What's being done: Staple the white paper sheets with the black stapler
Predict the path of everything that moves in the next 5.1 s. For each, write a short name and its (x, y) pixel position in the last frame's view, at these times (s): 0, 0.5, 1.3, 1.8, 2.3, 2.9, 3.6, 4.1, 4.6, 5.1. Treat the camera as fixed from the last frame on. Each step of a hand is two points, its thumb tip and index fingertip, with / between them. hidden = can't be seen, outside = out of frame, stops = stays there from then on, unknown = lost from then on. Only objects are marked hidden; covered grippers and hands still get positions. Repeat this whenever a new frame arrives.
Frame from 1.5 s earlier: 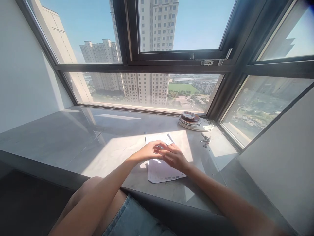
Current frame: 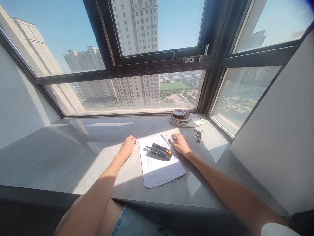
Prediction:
left hand: (135, 144)/(136, 145) (140, 141)/(141, 140) (141, 143)/(143, 143) (143, 142)/(142, 145) (142, 142)/(141, 143) (145, 143)/(147, 141) (149, 149)/(152, 150) (150, 149)/(152, 150) (149, 149)/(150, 144) (152, 158)/(154, 145)
right hand: (176, 143)/(170, 137) (176, 143)/(170, 140) (177, 144)/(170, 142) (177, 144)/(172, 138) (177, 144)/(172, 139) (176, 144)/(172, 140) (176, 144)/(172, 140) (175, 144)/(172, 140) (175, 141)/(173, 139) (157, 151)/(163, 151)

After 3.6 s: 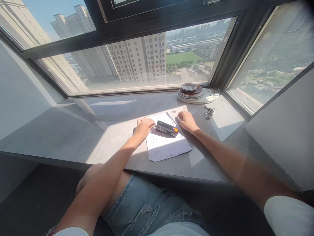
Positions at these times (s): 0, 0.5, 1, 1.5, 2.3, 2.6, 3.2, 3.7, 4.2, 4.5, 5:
black stapler: (166, 128) (166, 128) (166, 128) (166, 128) (187, 131) (187, 131) (187, 131) (187, 131) (187, 131) (164, 130) (161, 130)
white paper sheets: (167, 138) (167, 138) (167, 138) (167, 138) (178, 142) (181, 143) (138, 143) (143, 145) (158, 143) (157, 145) (157, 145)
left hand: (153, 127)/(155, 127) (154, 126)/(156, 128) (152, 127)/(153, 122) (156, 135)/(158, 122) (143, 124)/(146, 123) (138, 126)/(142, 123) (117, 124)/(122, 121) (119, 122)/(124, 121) (144, 138)/(146, 131) (146, 139)/(147, 131) (147, 139)/(147, 131)
right hand: (181, 122)/(178, 118) (181, 122)/(177, 118) (181, 119)/(178, 117) (161, 128)/(167, 129) unknown

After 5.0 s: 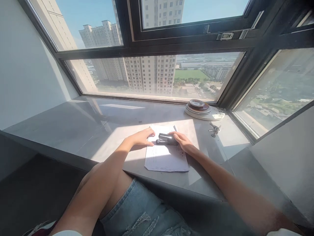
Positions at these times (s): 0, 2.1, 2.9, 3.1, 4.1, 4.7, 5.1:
right hand: (172, 137)/(168, 137) (177, 136)/(169, 136) (169, 141)/(170, 135) (170, 142)/(168, 139) (185, 133)/(185, 129) (185, 135)/(182, 132) (185, 135)/(182, 134)

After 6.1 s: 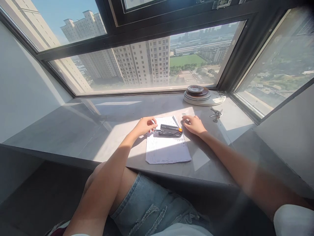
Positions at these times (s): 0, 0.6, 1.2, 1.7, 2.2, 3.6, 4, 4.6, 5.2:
black stapler: (170, 130) (170, 130) (170, 130) (170, 130) (170, 130) (172, 131) (194, 135) (186, 133) (186, 133)
white paper sheets: (167, 142) (167, 142) (167, 142) (167, 142) (167, 142) (171, 143) (191, 149) (184, 147) (151, 154)
left hand: (158, 126)/(156, 126) (156, 131)/(159, 130) (155, 131)/(158, 132) (154, 131)/(158, 132) (154, 132)/(157, 133) (154, 126)/(157, 122) (146, 127)/(151, 125) (135, 122)/(141, 119) (125, 120)/(129, 116)
right hand: (185, 123)/(182, 123) (185, 123)/(182, 123) (185, 123)/(182, 123) (185, 123)/(182, 123) (185, 123)/(182, 122) (174, 134)/(173, 131) (195, 135)/(193, 129) (173, 123)/(171, 116) (139, 134)/(131, 132)

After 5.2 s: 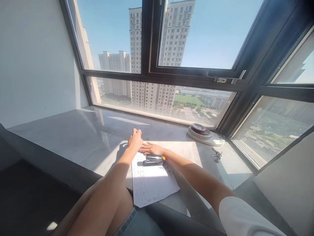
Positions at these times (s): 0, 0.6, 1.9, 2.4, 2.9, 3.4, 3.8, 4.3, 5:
black stapler: (155, 160) (155, 160) (190, 153) (190, 155) (190, 162) (188, 163) (188, 164) (188, 165) (187, 167)
white paper sheets: (152, 179) (170, 175) (170, 172) stops
left hand: (137, 138)/(141, 135) (140, 142)/(144, 139) (159, 160)/(159, 153) (180, 173)/(181, 165) (180, 173)/(183, 168) (180, 175)/(187, 174) (180, 176)/(183, 177) (180, 175)/(185, 175) (180, 176)/(186, 175)
right hand: (144, 154)/(137, 150) (164, 154)/(157, 150) (195, 157)/(190, 152) (190, 147)/(192, 157) (188, 151)/(192, 162) (187, 152)/(188, 162) (188, 152)/(187, 161) (186, 153)/(187, 162) (184, 155)/(186, 163)

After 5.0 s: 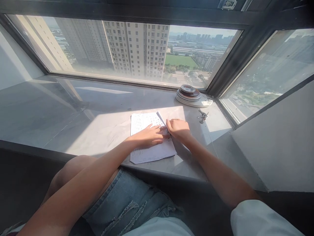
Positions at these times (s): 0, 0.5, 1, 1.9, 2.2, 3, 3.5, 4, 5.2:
black stapler: (171, 132) (173, 131) (175, 130) (177, 130) (177, 130) (175, 129) (176, 127) (176, 125) (153, 124)
left hand: (163, 142)/(169, 140) (162, 142)/(166, 142) (162, 142)/(166, 142) (163, 142)/(164, 143) (163, 142)/(165, 143) (162, 142)/(163, 142) (162, 140)/(167, 135) (162, 140)/(168, 134) (132, 120)/(136, 118)
right hand: (168, 121)/(170, 129) (167, 121)/(169, 129) (168, 124)/(170, 129) (166, 125)/(168, 129) (165, 124)/(168, 129) (171, 121)/(172, 126) (174, 115)/(177, 127) (171, 128)/(175, 125) (153, 125)/(153, 123)

